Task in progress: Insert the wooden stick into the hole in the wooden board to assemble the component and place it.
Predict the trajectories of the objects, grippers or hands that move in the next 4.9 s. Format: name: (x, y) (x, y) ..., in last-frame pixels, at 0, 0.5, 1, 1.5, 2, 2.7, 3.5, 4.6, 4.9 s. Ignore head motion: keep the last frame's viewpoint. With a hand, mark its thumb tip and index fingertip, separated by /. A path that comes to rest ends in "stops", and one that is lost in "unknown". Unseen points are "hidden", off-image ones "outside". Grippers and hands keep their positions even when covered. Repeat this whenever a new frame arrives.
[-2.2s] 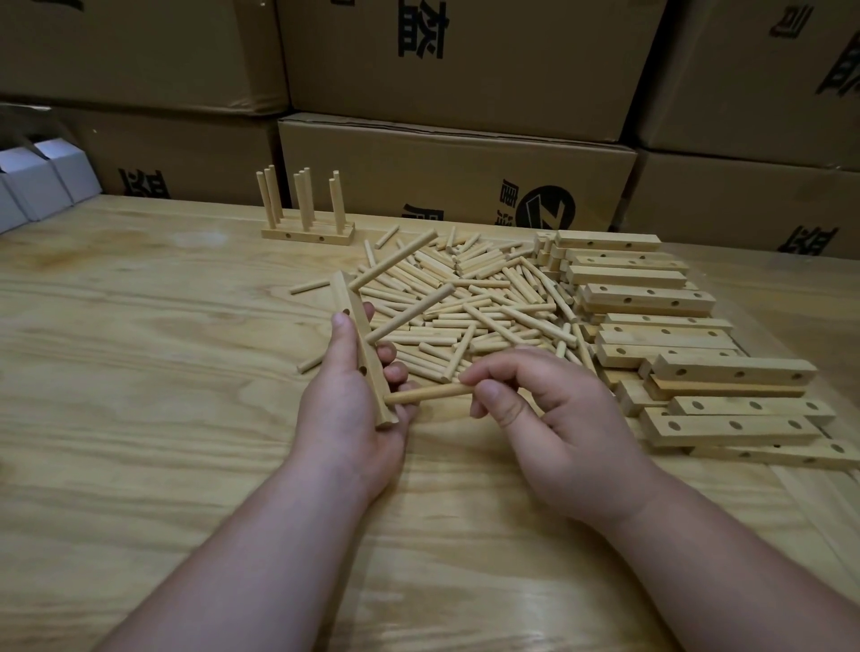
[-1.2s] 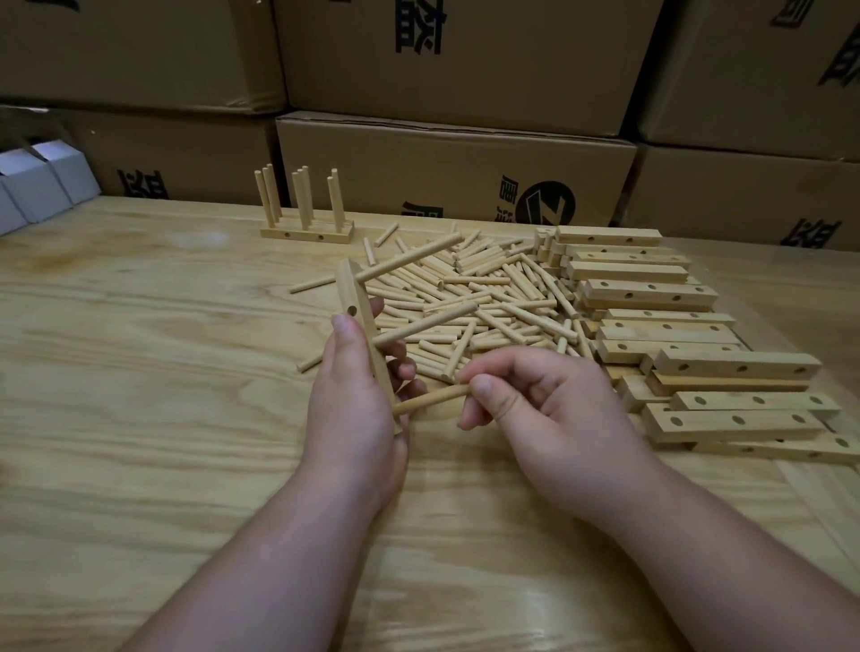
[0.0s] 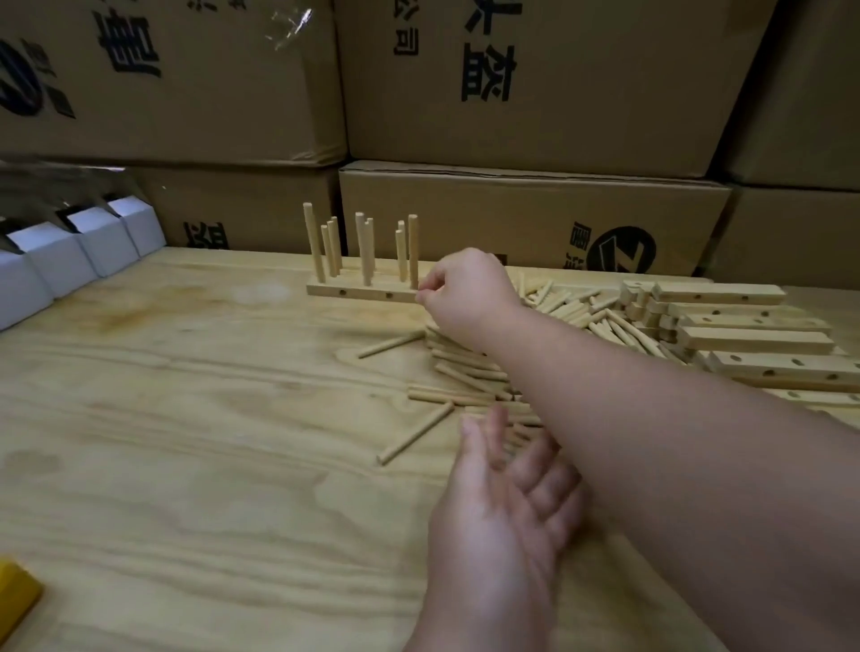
wooden board with holes: outside outside outside outside outside outside outside (758, 509) (664, 517)

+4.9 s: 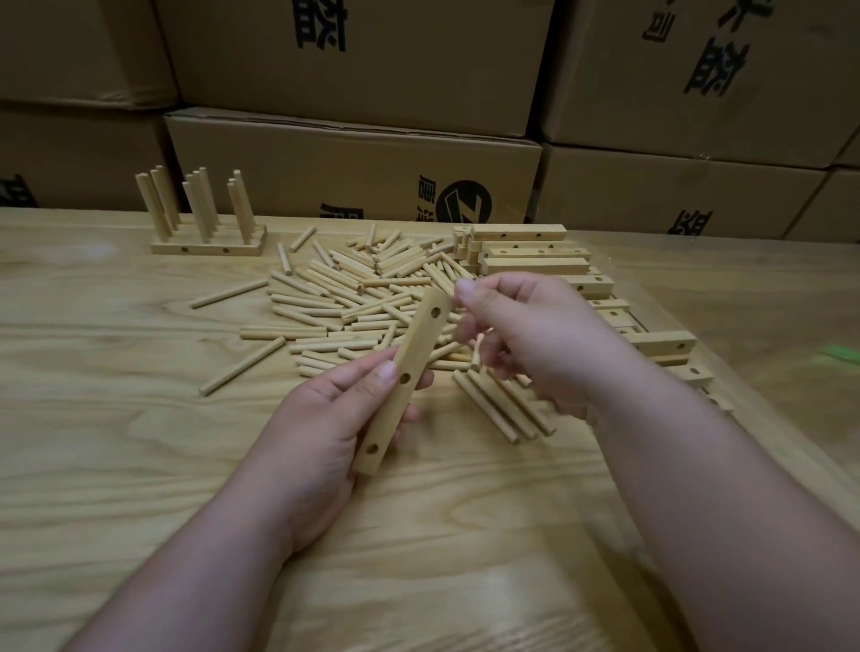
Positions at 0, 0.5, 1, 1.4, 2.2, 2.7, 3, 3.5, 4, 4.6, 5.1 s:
wooden board with holes: (403, 380) (364, 376) (370, 379) (362, 374) (317, 342) (343, 404) (333, 416) (351, 435) (367, 427) (346, 392) (343, 396)
wooden stick: hidden hidden (490, 427) (467, 382) (471, 380) (448, 313) (418, 326) (416, 342) (418, 329) (394, 298) (374, 296)
wooden stick: hidden hidden hidden hidden hidden hidden hidden hidden hidden (476, 385) (434, 372)
left hand: (392, 369)/(417, 347) (366, 350)/(364, 349) (364, 354)/(354, 336) (371, 398)/(390, 325) (333, 323)/(381, 333) (338, 337)/(394, 357) (316, 325)/(362, 335) (346, 339)/(388, 357) (356, 340)/(402, 347) (339, 335)/(369, 330) (343, 356)/(379, 325)
right hand: (456, 286)/(451, 314) (467, 407)/(494, 405) (467, 432)/(488, 433) (471, 385)/(483, 398) (476, 391)/(483, 395) (443, 325)/(453, 330) (423, 331)/(411, 323) (404, 349)/(402, 345) (403, 332)/(400, 329) (468, 370)/(487, 385) (444, 377)/(448, 384)

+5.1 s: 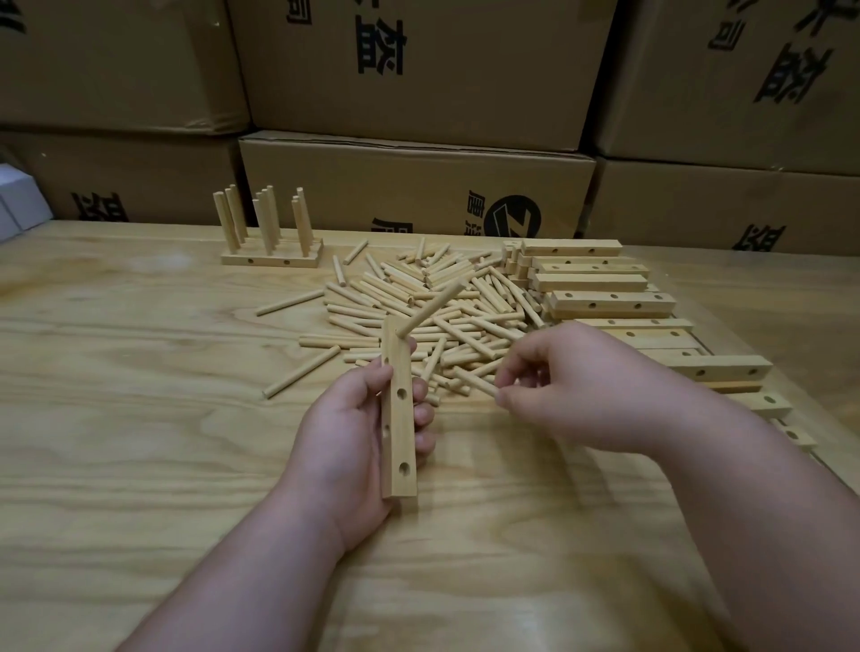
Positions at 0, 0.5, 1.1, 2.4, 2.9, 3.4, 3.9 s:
wooden board with holes: (398, 406) (397, 403) (397, 403) (404, 407) (408, 376) (309, 377) (305, 376)
wooden stick: (430, 309) (443, 311) (446, 316) (459, 322) (468, 296) (250, 282) (249, 282)
wooden stick: (486, 387) (459, 392) (451, 380) (455, 389) (460, 364) (289, 327) (296, 327)
left hand: (398, 367)/(433, 338) (403, 366)/(433, 336) (401, 365)/(418, 351) (410, 367)/(429, 353) (404, 350)/(442, 361) (300, 356)/(328, 340) (294, 359)/(320, 341)
right hand: (497, 393)/(500, 400) (454, 394)/(457, 392) (431, 380)/(439, 382) (428, 389)/(430, 391) (430, 370)/(430, 346) (368, 328)/(359, 330) (324, 346)/(327, 352)

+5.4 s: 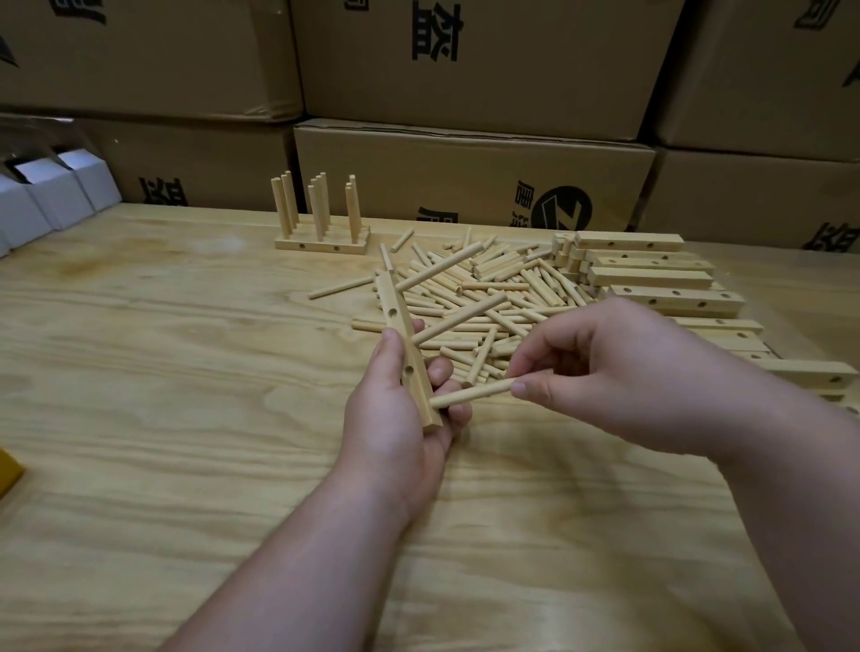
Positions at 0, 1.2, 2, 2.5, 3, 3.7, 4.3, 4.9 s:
wooden board with holes: (408, 350) (410, 346) (439, 331) (346, 255) hidden hidden (321, 251) (321, 251)
wooden stick: (439, 266) (453, 264) (414, 247) (299, 213) hidden hidden (280, 216) (280, 216)
wooden stick: (458, 317) (471, 321) (472, 280) (347, 218) hidden hidden (318, 215) (318, 215)
wooden stick: (481, 390) (477, 394) (535, 318) (408, 226) hidden hidden (356, 215) (356, 215)
left hand: (395, 322)/(429, 319) (397, 322)/(437, 316) (438, 335)/(442, 314) (444, 353)/(445, 332) unknown
right hand: (505, 388)/(504, 382) (490, 384)/(491, 399) (510, 322)/(506, 322) (387, 227)/(389, 237) unknown

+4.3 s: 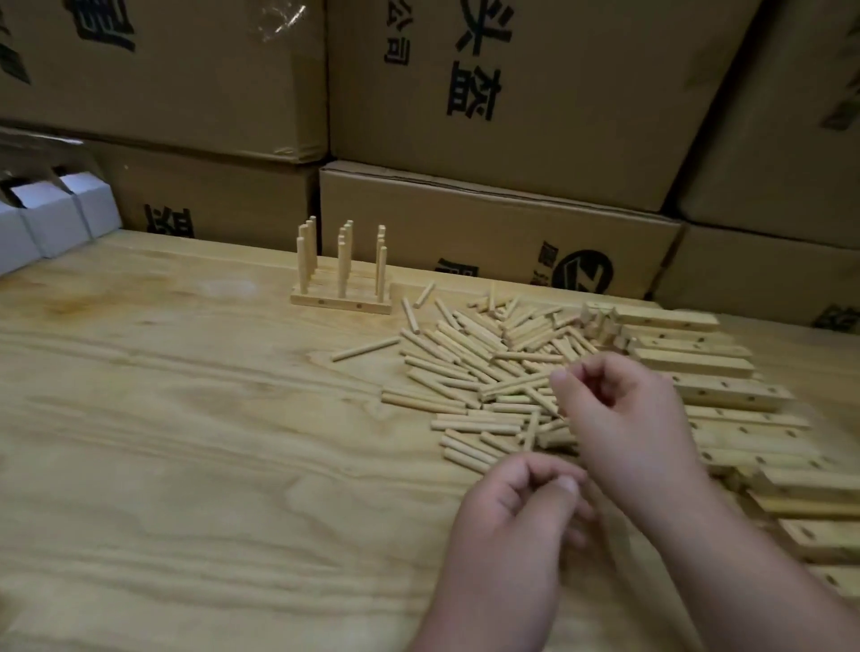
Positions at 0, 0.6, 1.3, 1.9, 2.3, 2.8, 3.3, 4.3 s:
wooden board with holes: (829, 545) (829, 545) (796, 564) (636, 537) (587, 524) (534, 506) (510, 524) (493, 517)

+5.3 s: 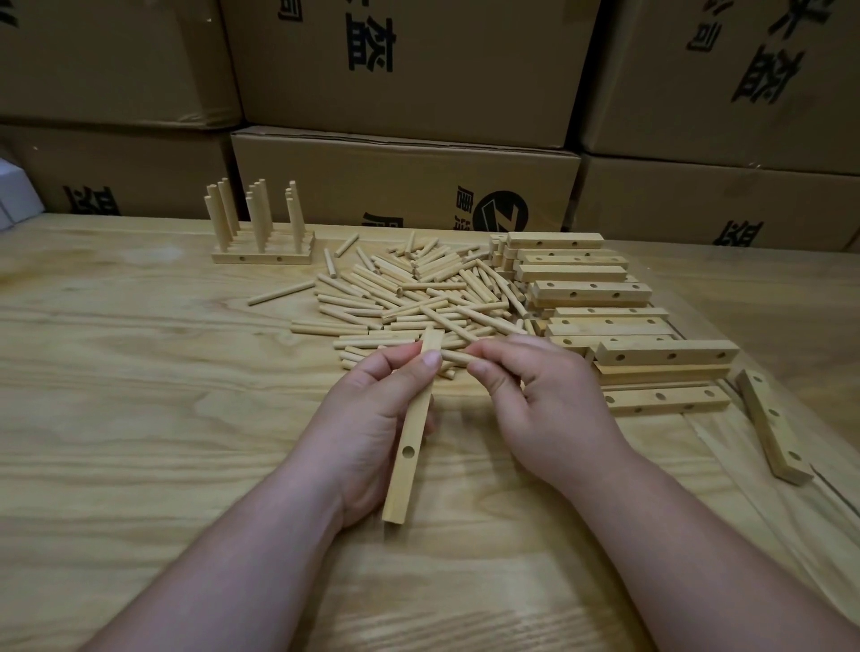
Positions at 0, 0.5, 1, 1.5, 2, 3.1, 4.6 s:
wooden board with holes: (413, 425) (411, 374) (396, 368) (395, 367) (392, 370) (405, 368) (412, 357)
wooden stick: (470, 360) (483, 320) (447, 284) (446, 283) (439, 282) (475, 316) (477, 305)
wooden stick: hidden hidden hidden (473, 389) (471, 338) (456, 374) (467, 368)
left hand: (442, 356)/(438, 347) (416, 344)/(427, 353) (390, 337)/(417, 349) (391, 336)/(418, 345) (386, 332)/(419, 340) (416, 338)/(418, 344) (412, 333)/(434, 337)
right hand: (476, 361)/(467, 344) (538, 320)/(526, 307) (476, 397)/(434, 382) (491, 386)/(458, 368) (482, 345)/(477, 346) (458, 375)/(449, 362) (457, 369)/(454, 363)

